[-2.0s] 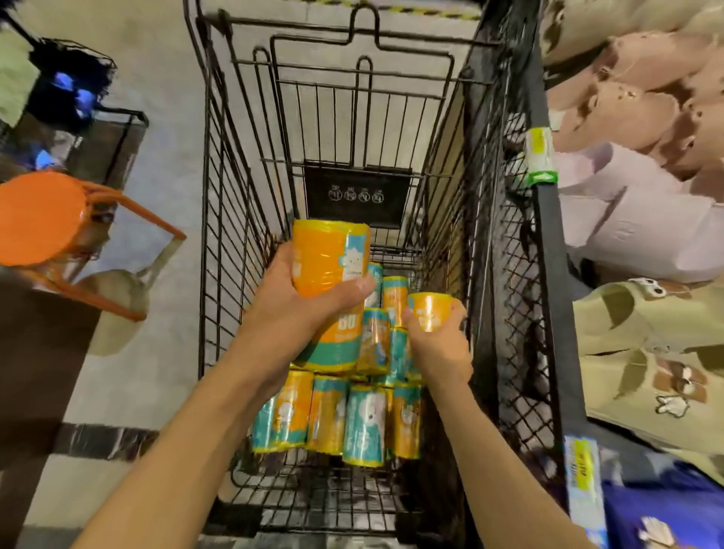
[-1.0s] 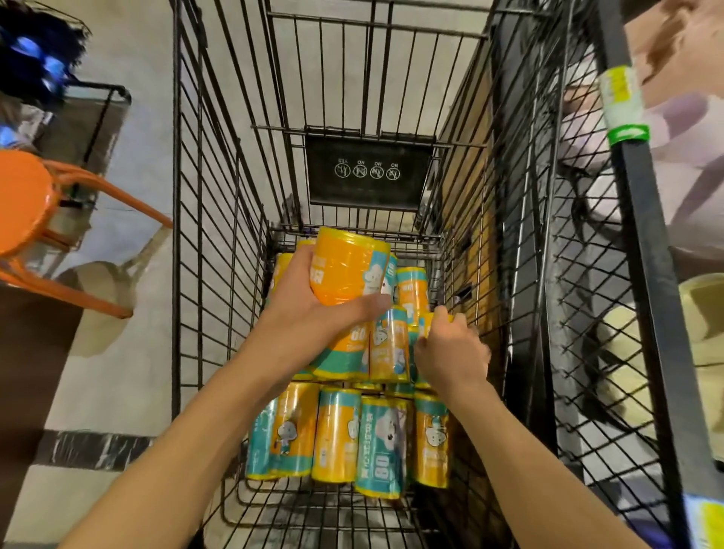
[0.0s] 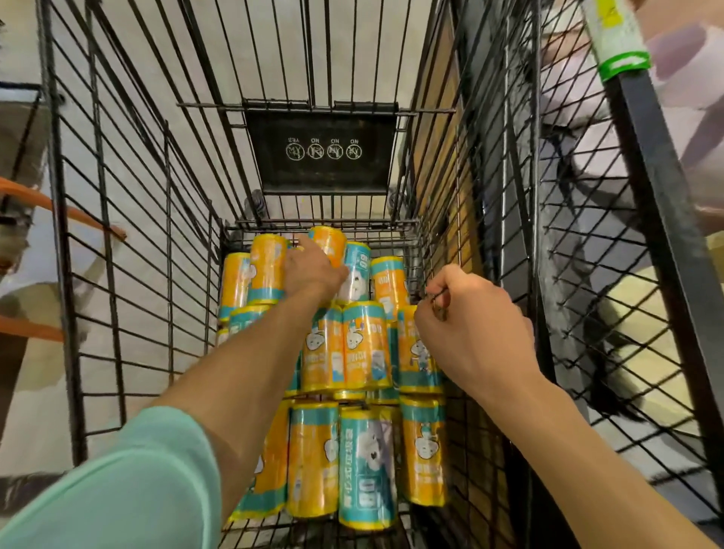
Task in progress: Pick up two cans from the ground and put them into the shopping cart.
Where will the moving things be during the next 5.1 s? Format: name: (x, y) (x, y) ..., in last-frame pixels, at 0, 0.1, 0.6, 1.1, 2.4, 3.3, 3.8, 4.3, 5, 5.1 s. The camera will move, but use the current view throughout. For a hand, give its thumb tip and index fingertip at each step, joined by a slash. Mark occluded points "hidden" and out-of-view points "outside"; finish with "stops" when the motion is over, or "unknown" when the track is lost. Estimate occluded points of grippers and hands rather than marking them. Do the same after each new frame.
left hand: (350, 265)/(297, 236) (348, 266)/(297, 236) (328, 325)/(318, 272) (189, 469)/(158, 289) unknown
right hand: (425, 296)/(428, 289) (422, 295)/(428, 287) (409, 316)/(420, 302) (443, 536)/(470, 404) unknown

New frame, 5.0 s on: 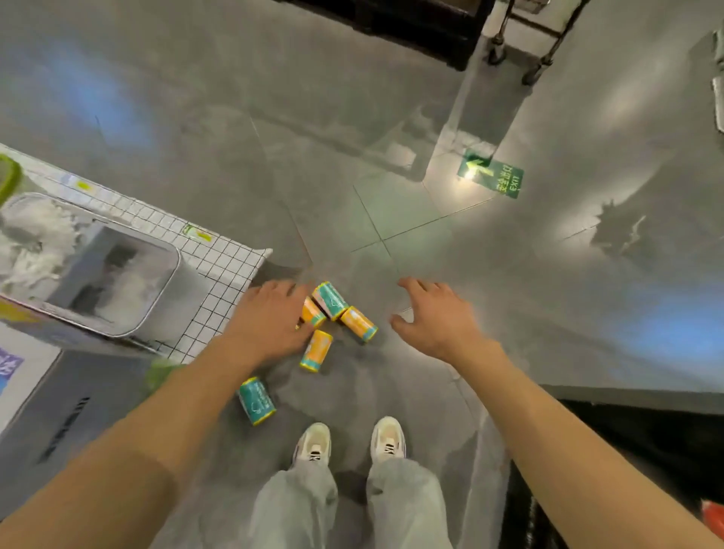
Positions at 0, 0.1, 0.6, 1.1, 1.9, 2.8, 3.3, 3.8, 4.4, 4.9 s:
orange can with teal band: (359, 324) (359, 324) (359, 324) (359, 324) (354, 325) (370, 323) (372, 322) (354, 306) hidden hidden
orange can with teal band: (317, 351) (317, 351) (317, 351) (317, 351) (317, 351) (316, 347) (327, 322) (284, 320) hidden hidden
left hand: (317, 320)/(304, 290) (318, 323)/(305, 296) (326, 330)/(320, 311) (319, 327)/(313, 310) (315, 334)/(310, 315) (332, 354)/(314, 340) (341, 321)/(324, 312) (308, 309)/(290, 304) unknown
right hand: (392, 312)/(400, 279) (384, 310)/(390, 282) (355, 325)/(362, 305) (350, 328)/(357, 309) (346, 334)/(357, 318) (359, 330)/(371, 311) (359, 326)/(373, 310) (327, 310)/(346, 289) unknown

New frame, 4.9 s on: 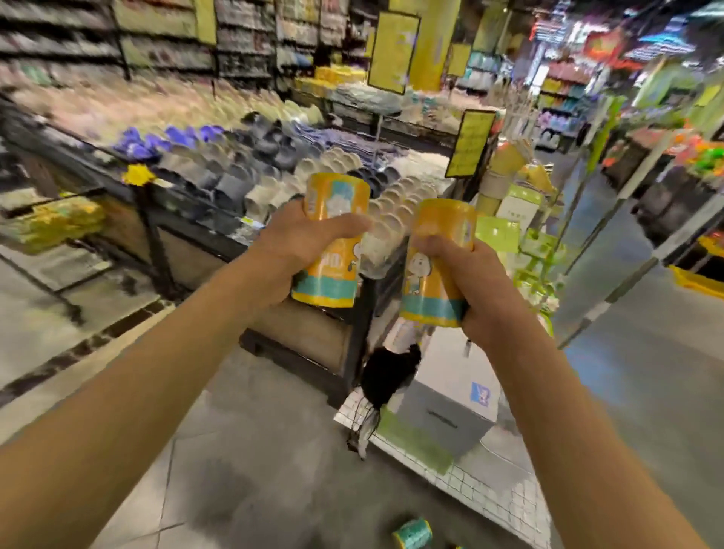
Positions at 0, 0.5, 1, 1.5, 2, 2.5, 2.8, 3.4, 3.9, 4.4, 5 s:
orange can with teal band: (438, 261) (151, 169) (71, 128) (71, 93) (29, 65) (6, 65) outside outside outside outside outside
orange can with teal band: (331, 240) outside outside outside outside outside outside outside outside outside outside
left hand: (370, 220)/(353, 216) (20, 130)/(3, 132) outside (5, 58)/outside outside outside outside outside outside outside outside
right hand: (410, 241)/(422, 237) (102, 154)/(121, 150) (24, 106)/(43, 104) (36, 73)/(45, 73) outside/(5, 48) outside outside outside outside outside outside

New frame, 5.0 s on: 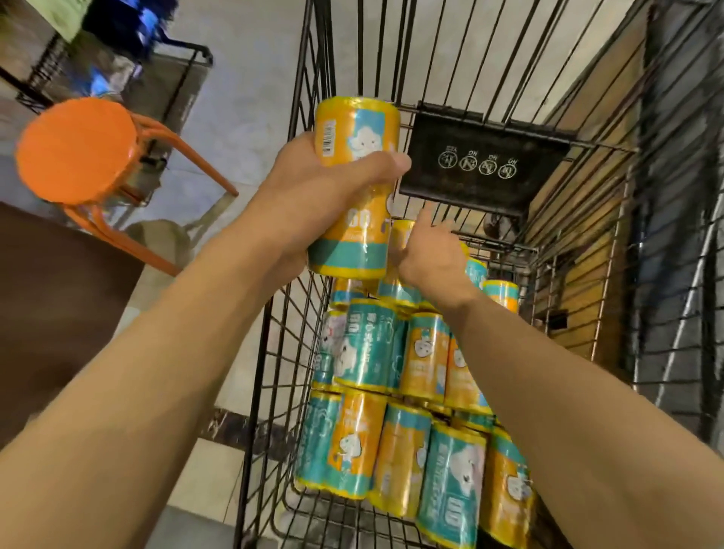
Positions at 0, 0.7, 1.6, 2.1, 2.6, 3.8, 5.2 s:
orange can with teal band: (353, 188) (368, 223) (372, 255) (370, 259) (370, 259) hidden hidden
left hand: (405, 165)/(380, 151) (423, 204)/(393, 191) (397, 247)/(356, 212) (415, 299)/(417, 248) (549, 447)/(599, 230) unknown
right hand: (396, 247)/(425, 218) (435, 253)/(443, 241) (486, 273)/(493, 257) (509, 297)/(515, 273) outside unknown

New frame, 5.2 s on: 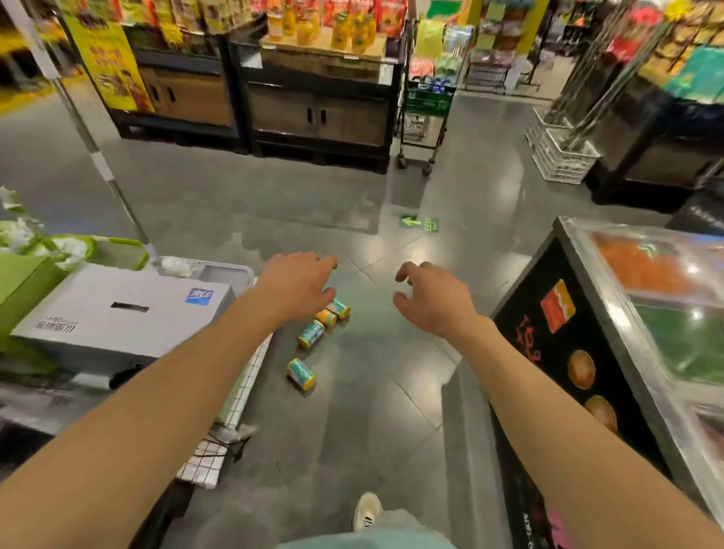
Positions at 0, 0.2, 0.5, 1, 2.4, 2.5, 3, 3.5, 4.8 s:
teal can with yellow rims: (301, 375) (301, 375) (301, 375) (301, 375) (301, 375) (301, 375) (301, 375) (303, 371) (291, 332)
teal can with yellow rims: (311, 334) (311, 334) (311, 334) (311, 334) (311, 334) (311, 334) (311, 334) (308, 335) (301, 306)
left hand: (334, 284)/(332, 260) (337, 241)/(333, 224) (328, 204)/(321, 193) (286, 177)/(278, 170) (293, 329)/(281, 328) (295, 339)/(282, 338) (300, 354)/(289, 355) (303, 358)/(290, 362) (299, 315)/(283, 328)
right hand: (398, 292)/(400, 277) (396, 241)/(396, 231) (374, 207)/(372, 201) (322, 171)/(318, 167) (302, 312)/(296, 310) (304, 321)/(298, 319) (312, 338)/(302, 331) (316, 342)/(299, 333) (300, 308)/(292, 310)

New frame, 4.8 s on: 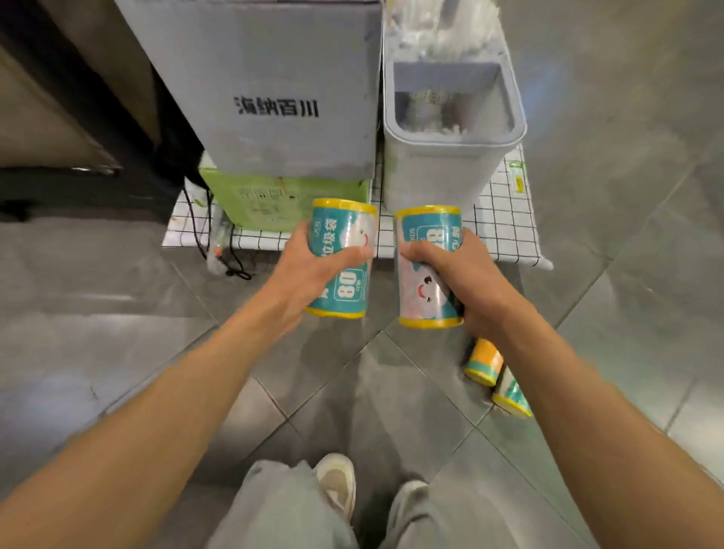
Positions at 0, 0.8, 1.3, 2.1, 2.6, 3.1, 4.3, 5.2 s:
teal can with yellow rims: (430, 267) hidden hidden hidden hidden hidden hidden outside

